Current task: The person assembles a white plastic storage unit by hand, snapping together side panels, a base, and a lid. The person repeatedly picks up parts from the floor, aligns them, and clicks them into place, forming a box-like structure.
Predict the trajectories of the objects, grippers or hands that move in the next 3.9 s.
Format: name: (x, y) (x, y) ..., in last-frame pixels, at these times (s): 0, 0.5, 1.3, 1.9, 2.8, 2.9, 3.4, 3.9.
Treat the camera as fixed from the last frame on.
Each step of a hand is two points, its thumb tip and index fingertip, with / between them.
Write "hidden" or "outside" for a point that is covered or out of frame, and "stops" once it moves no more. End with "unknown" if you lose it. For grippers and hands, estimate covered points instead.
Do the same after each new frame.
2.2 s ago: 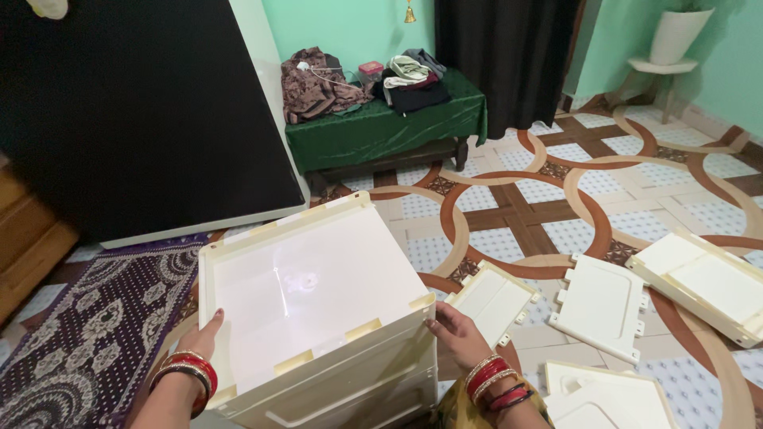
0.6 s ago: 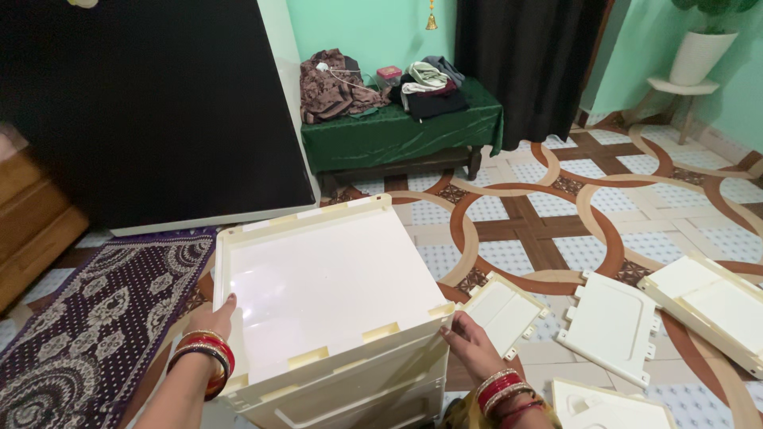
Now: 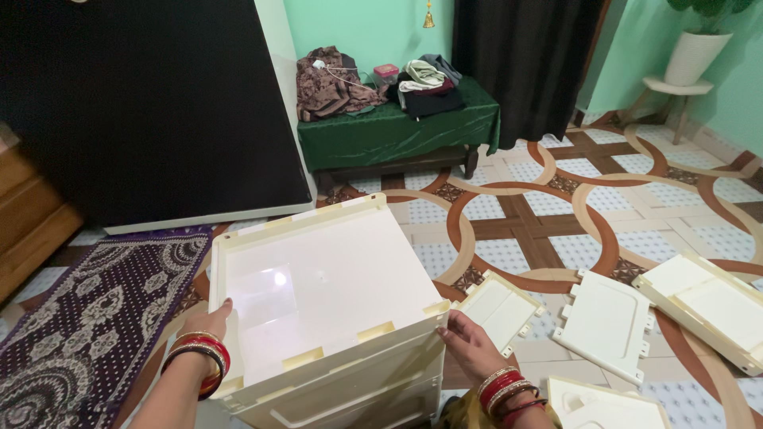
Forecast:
white plastic tray lid: (322, 290) (323, 289) (322, 284) (324, 282) (356, 222) (386, 215) (553, 304) (564, 358)
white plastic storage unit body: (354, 385) (354, 385) (354, 385) (351, 388) (298, 311) stops
left hand: (232, 300)/(221, 322) (231, 301)/(221, 323) (229, 288)/(222, 308) (234, 291)/(218, 318) (255, 236)/(244, 249) (287, 221)/(271, 240) (518, 249)/(517, 264) (548, 297)/(531, 304)
right hand: (441, 329)/(434, 318) (442, 326)/(434, 316) (441, 328)/(434, 317) (442, 333)/(436, 325) (537, 244)/(503, 259) (547, 255)/(524, 269) (725, 415)/outside outside

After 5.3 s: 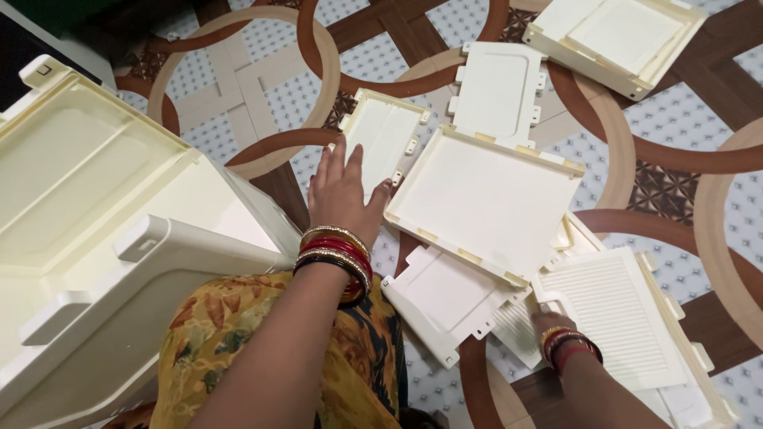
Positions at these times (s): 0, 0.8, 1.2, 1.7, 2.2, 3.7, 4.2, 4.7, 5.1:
white plastic storage unit body: (119, 244) (119, 244) (119, 244) (167, 242) (135, 248) outside (8, 265) (2, 250) outside
ribbed white door panel with handle: (610, 319) (638, 334) (610, 185) outside outside (42, 74) (111, 119) (149, 198) (168, 205)
left hand: (387, 187)/(355, 147) (405, 174)/(382, 137) (88, 162)/outside (49, 305)/(99, 346) (113, 279)/(83, 379) (118, 270)/(51, 353) (93, 294)/(30, 337) (16, 259)/outside (29, 223)/outside
right hand: (536, 321)/(529, 315) (593, 338)/(628, 331) (630, 216)/(641, 193) (233, 89)/(190, 69) (225, 108)/(182, 93) (118, 57)/(166, 58) (147, 91)/(171, 86) (201, 129)/(251, 137) (216, 126)/(241, 119)

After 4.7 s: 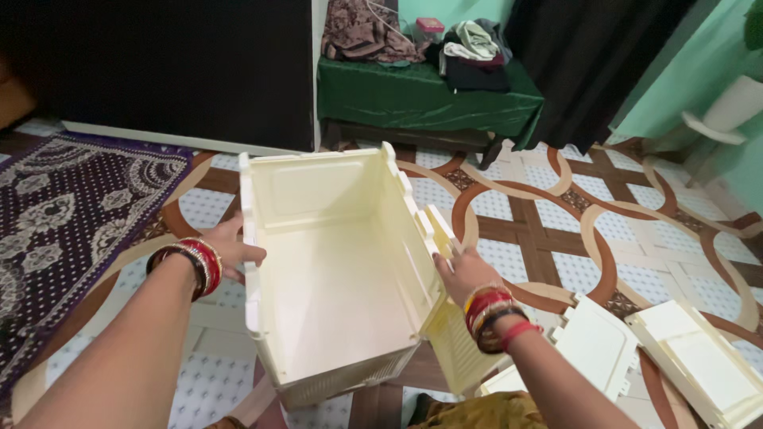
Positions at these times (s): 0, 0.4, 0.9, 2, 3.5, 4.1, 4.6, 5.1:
white plastic storage unit body: (337, 274) (346, 270) (354, 324) (354, 324) (354, 324) (354, 324) (355, 260) (352, 255)
ribbed white door panel with handle: (459, 310) (466, 321) (455, 189) (375, 380) (356, 350) (375, 356) (386, 362) (385, 354)
left hand: (266, 256)/(264, 221) (283, 236)/(260, 201) (227, 323)/(228, 299) (246, 336)/(251, 316) (260, 325)/(256, 295) (267, 317)/(254, 290) (286, 247)/(272, 221) (285, 264)/(274, 241)
right hand: (436, 257)/(450, 277) (448, 263)/(452, 263) (488, 264)/(467, 207) outside (419, 388)/(425, 355) (442, 306)/(442, 313) (451, 311)/(446, 321) (448, 313)/(454, 325)

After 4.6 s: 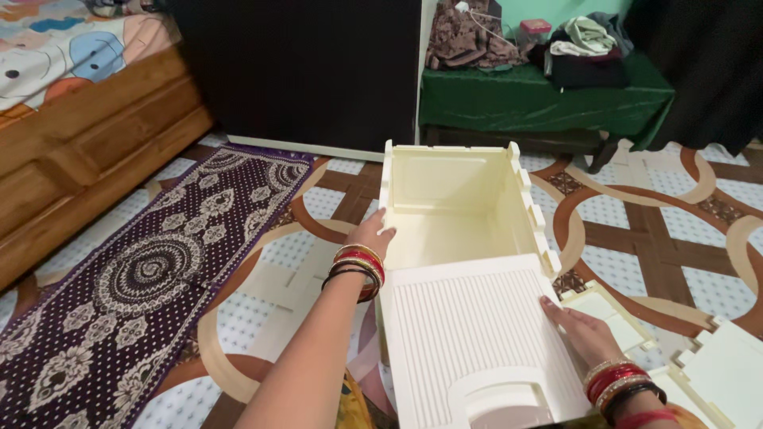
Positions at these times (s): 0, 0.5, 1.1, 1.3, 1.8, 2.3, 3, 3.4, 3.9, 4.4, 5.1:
white plastic storage unit body: (459, 226) (456, 225) (458, 227) (455, 226) (456, 225) (456, 229) (456, 235) (458, 234) (458, 230) (458, 231) (453, 252)
ribbed white door panel with handle: (477, 346) (476, 340) (487, 340) (479, 336) (465, 334) (465, 340) (467, 349) (468, 344) (462, 338) (463, 343) (453, 302)
left hand: (393, 230)/(381, 208) (390, 246)/(382, 226) (392, 243)/(383, 228) (387, 245)/(379, 228) (383, 246)/(367, 230) (384, 246)/(366, 231) (382, 241)/(373, 229) (380, 240)/(373, 230) (380, 241)/(373, 233) (386, 242)/(378, 238) (375, 251)/(371, 248)
right hand: (546, 304)/(541, 315) (544, 307)/(549, 323) (558, 313)/(569, 329) (553, 312)/(561, 328) (538, 312)/(537, 335) (540, 318)/(538, 337) (543, 322)/(539, 337) (543, 317)/(537, 332) (539, 313)/(531, 329) (539, 317)/(530, 335) (528, 335)/(531, 332)

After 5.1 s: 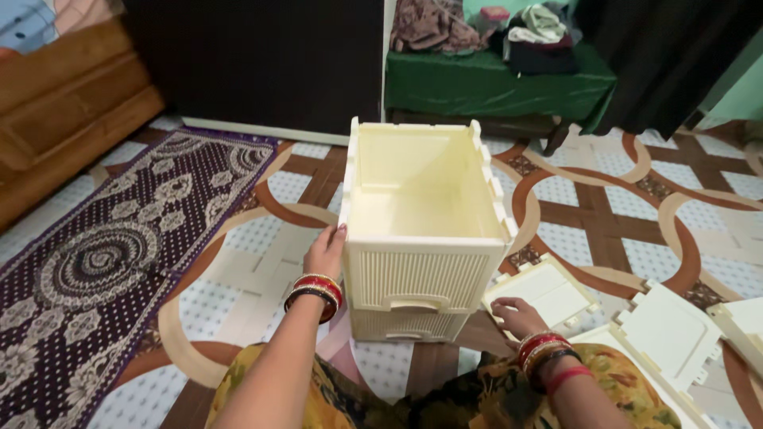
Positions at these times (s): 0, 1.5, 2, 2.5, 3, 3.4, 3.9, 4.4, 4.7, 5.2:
white plastic tray lid: (626, 363) (626, 363) (626, 363) (626, 363) (644, 408) (641, 411) (743, 368) outside (545, 115) (437, 113)
white plastic storage unit body: (420, 220) (419, 214) (400, 212) stops
left hand: (344, 227)/(340, 225) (332, 277)/(347, 286) (328, 268)/(347, 272) (569, 258)/(563, 254) (599, 298)/(567, 288) (605, 308)/(570, 301) (657, 371)/(622, 348) (676, 238)/(593, 207) (438, 182)/(404, 161) (364, 151)/(368, 146)
right hand: (490, 302)/(492, 300) (461, 318)/(478, 311) (495, 292)/(519, 285) (589, 303)/(600, 293) outside outside (702, 399)/(707, 410) (619, 300)/(654, 267) (530, 218)/(545, 173) (525, 174)/(527, 159)

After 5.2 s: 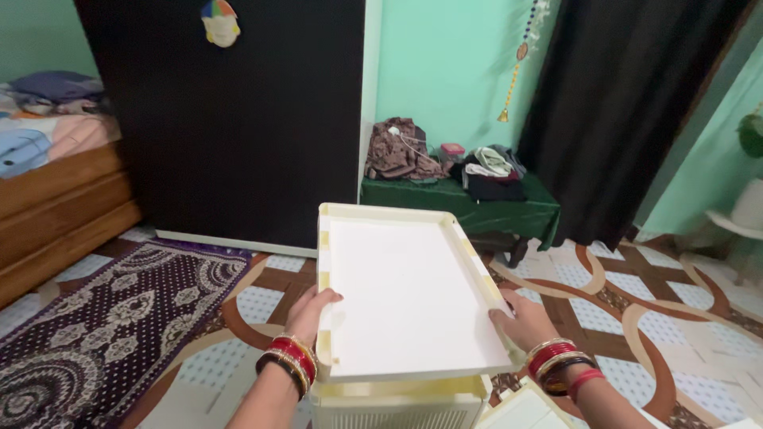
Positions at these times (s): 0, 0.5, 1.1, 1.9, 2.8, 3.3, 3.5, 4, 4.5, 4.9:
white plastic tray lid: (405, 292) (401, 318) (396, 324) (397, 327) (396, 334) (400, 355) (404, 363) (404, 360) (404, 357) (401, 354)
left hand: (338, 295)/(342, 286) (334, 319)/(330, 298) (327, 323)/(325, 303) (328, 324)/(320, 307) (325, 326)/(317, 313) (324, 317)/(303, 292) (338, 300)/(321, 269) (337, 305)/(324, 276) (344, 362)/(325, 324) (341, 358)/(320, 318)
right hand: (492, 312)/(493, 295) (482, 335)/(486, 318) (477, 338)/(481, 321) (472, 333)/(475, 322) (475, 351)/(480, 337) (468, 329)/(484, 306) (453, 298)/(469, 266) (449, 307)/(463, 280) (448, 358)/(470, 321) (445, 359)/(468, 319)

